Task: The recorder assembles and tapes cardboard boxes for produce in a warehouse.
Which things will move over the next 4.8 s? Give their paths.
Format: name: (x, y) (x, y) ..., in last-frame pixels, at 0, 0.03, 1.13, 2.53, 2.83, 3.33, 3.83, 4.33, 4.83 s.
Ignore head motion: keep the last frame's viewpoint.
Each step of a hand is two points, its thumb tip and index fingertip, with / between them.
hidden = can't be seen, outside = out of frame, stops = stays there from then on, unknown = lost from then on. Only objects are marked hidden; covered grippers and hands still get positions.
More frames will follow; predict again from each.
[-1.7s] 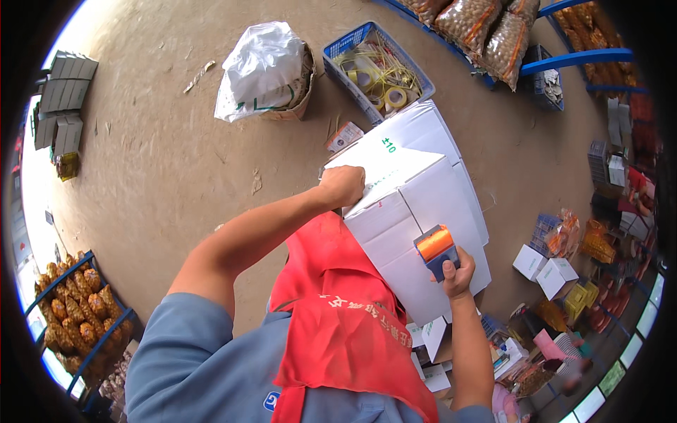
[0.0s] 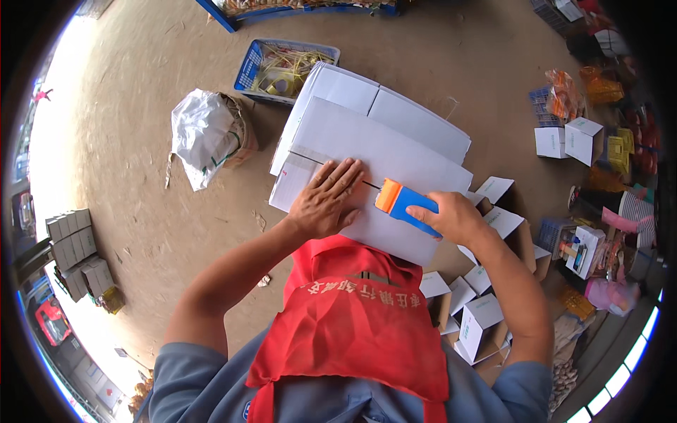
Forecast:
white cardboard produce box: (365, 180) (365, 180) (368, 188) (370, 185) (369, 186) (375, 170) (368, 157) (371, 142) (363, 164)
blue and orange tape dispenser: (407, 206) (410, 207) (461, 232) (461, 222) (465, 224) (438, 228) (456, 208) (477, 180) (438, 219)
left hand: (356, 213)/(359, 170) (356, 213)/(358, 170) (333, 201)/(341, 162) (362, 194)/(369, 164) (362, 200)/(372, 170) (299, 175)/(296, 152) (254, 123)/(282, 128) (250, 118)/(286, 122) (281, 157)/(283, 157)
right hand: (409, 207)/(430, 213) (413, 210)/(433, 215) (468, 243)/(467, 233) (449, 195)/(455, 187) (445, 193)/(452, 179) (433, 218)/(442, 200) (459, 192)/(460, 174) (468, 194)/(458, 197) (436, 222)/(429, 228)

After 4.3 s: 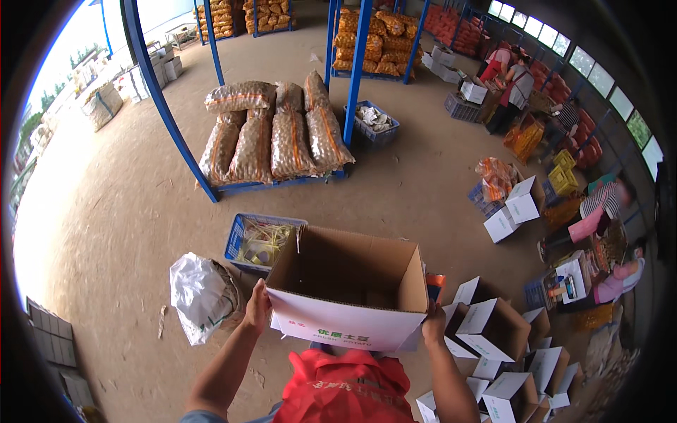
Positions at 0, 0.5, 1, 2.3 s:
white cardboard produce box: (347, 288) (345, 307) (348, 288) (490, 280)
blue and orange tape dispenser: (435, 288) (417, 330) (447, 379) outside
left hand: (258, 280)/(283, 283) (280, 311)/(281, 311) (262, 309)/(264, 311) (456, 283)/(452, 289)
right hand: (431, 300)/(426, 307) (416, 332)/(413, 340) (451, 378)/(439, 381) outside

